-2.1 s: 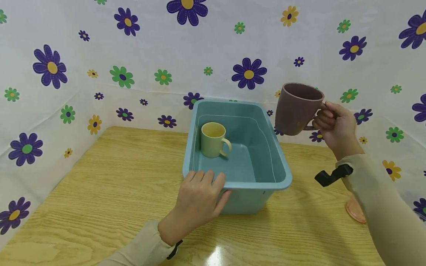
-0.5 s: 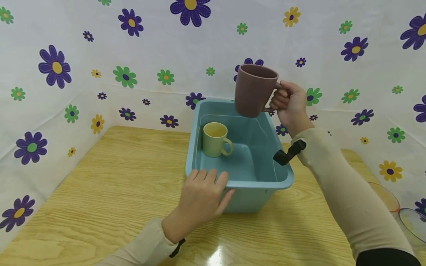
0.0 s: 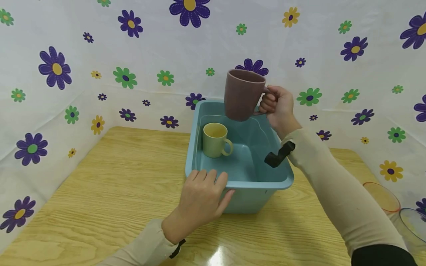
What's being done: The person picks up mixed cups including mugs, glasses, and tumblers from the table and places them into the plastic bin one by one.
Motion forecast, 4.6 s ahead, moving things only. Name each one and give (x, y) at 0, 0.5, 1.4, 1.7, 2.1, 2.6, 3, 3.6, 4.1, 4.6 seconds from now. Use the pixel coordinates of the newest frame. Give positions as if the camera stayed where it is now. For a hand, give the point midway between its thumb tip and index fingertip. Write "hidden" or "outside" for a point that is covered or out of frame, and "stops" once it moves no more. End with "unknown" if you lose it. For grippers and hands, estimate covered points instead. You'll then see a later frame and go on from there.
mauve-brown ceramic mug: (243, 95) (234, 105) (230, 124) (229, 130) (227, 138) (223, 145) (217, 143) (212, 154) stops
right hand: (261, 95) (253, 101) (246, 111) (241, 117) (235, 123) (229, 130) (225, 137) (219, 152) stops

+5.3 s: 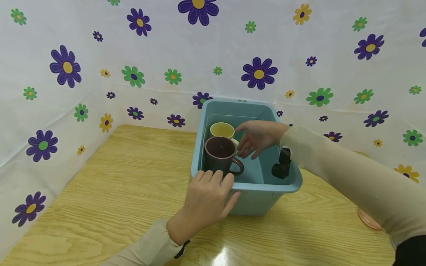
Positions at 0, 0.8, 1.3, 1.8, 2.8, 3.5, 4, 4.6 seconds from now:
pink transparent tumbler: (369, 218) (369, 218) (369, 218) (369, 218) (369, 218) (389, 206) (382, 203) (380, 200)
right hand: (229, 139) (281, 118) (325, 128) (353, 149) (374, 177) (365, 186) (363, 184) (360, 186)

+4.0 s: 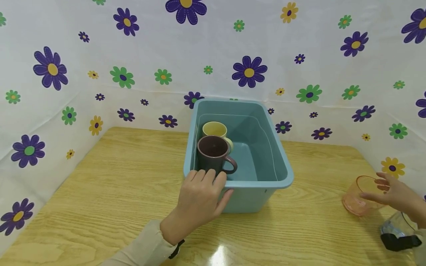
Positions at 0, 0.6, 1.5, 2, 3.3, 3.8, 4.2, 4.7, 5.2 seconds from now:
pink transparent tumbler: (364, 196) (362, 193) (357, 188) hidden (357, 186) (355, 186) (355, 185) (349, 181) (346, 178)

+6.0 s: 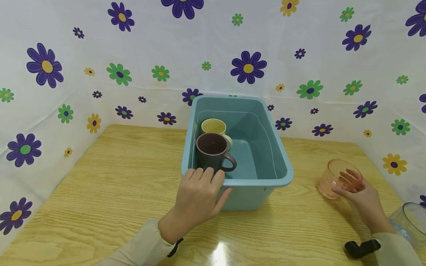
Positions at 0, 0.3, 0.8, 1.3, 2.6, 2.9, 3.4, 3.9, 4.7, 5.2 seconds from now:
pink transparent tumbler: (338, 180) (339, 171) (340, 150) (336, 127) (283, 79) (268, 77) (252, 85) (244, 94) (243, 103) (240, 107)
right hand: (325, 174) (326, 166) (325, 148) (323, 126) (272, 80) (259, 79) (243, 85) (234, 94) (233, 103) (231, 107)

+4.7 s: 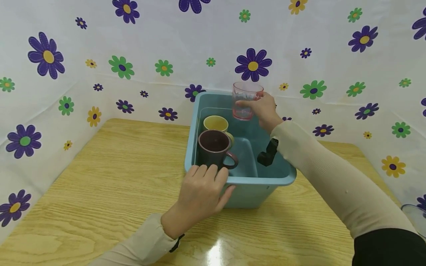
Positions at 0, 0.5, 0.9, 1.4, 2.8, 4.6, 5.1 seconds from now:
pink transparent tumbler: (246, 101) (243, 105) (242, 109) (242, 114) (241, 136) hidden (241, 139)
right hand: (236, 101) (234, 105) (232, 107) (233, 111) (234, 129) unknown

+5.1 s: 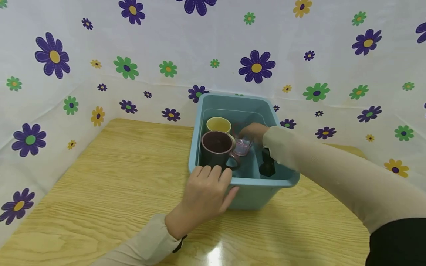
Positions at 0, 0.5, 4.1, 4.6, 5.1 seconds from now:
blue-tinted transparent tumbler: (417, 217) (417, 217) hidden (402, 224) (395, 206)
right hand: (232, 138) (242, 121) unknown

